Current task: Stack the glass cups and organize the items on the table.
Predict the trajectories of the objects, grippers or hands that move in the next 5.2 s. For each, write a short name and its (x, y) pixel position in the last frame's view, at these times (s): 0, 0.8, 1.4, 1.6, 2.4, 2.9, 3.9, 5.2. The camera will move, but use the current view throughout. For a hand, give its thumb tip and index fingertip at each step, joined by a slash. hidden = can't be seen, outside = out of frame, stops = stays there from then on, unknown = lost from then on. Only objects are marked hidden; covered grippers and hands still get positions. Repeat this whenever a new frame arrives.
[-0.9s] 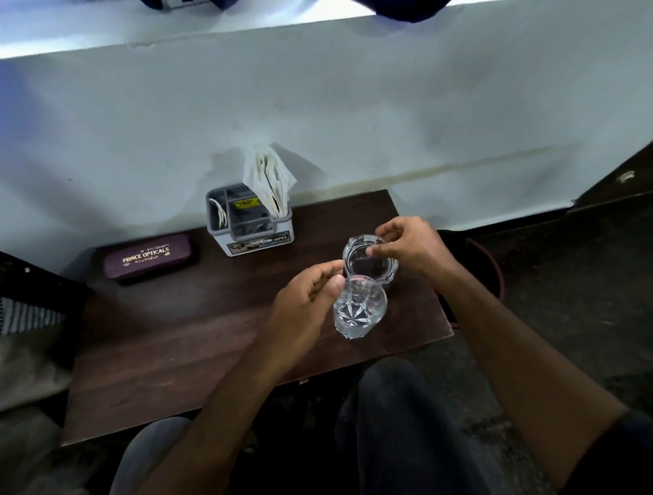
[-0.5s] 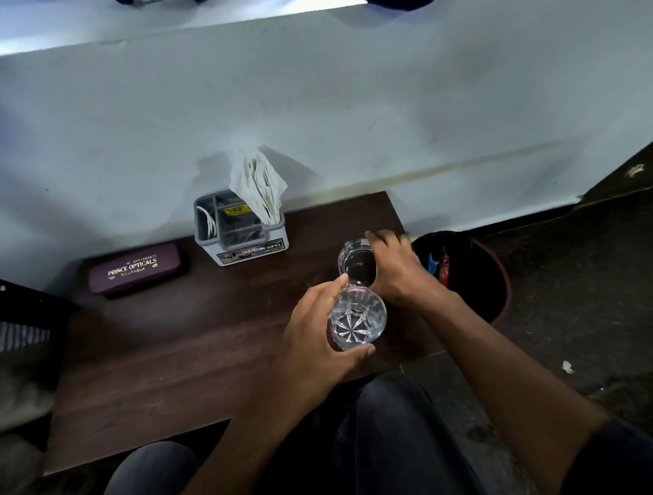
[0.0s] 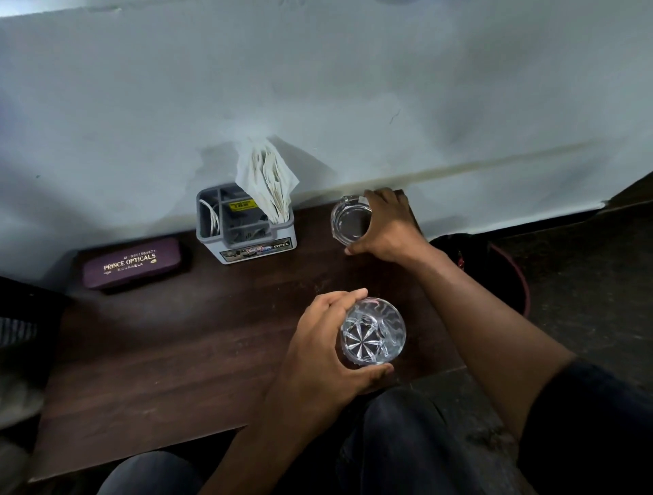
clear drinking glass: (370, 333) (370, 334) (366, 200) (361, 196) (361, 204) stops
left hand: (392, 377)/(370, 291) (366, 378)/(338, 280) (329, 294)/(317, 241) (337, 272)/(322, 224) (224, 294)/(213, 264) (225, 289)/(224, 237) (95, 299)/(82, 272) (207, 301)/(201, 241)
right hand: (343, 255)/(367, 195) (354, 396)/(340, 287) (349, 218)/(371, 159) (345, 205)/(364, 152) (332, 189)/(346, 166) (290, 284)/(298, 236) (159, 294)/(182, 247) (366, 259)/(364, 230)

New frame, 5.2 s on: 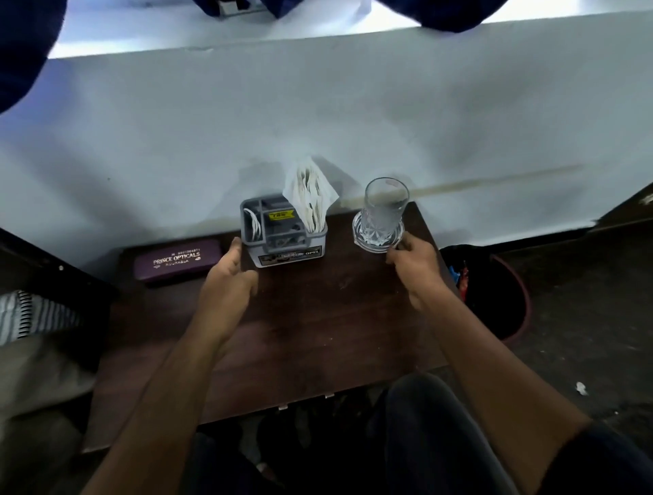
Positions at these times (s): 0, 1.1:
right hand: (387, 260)/(385, 235) (315, 266)/(333, 224)

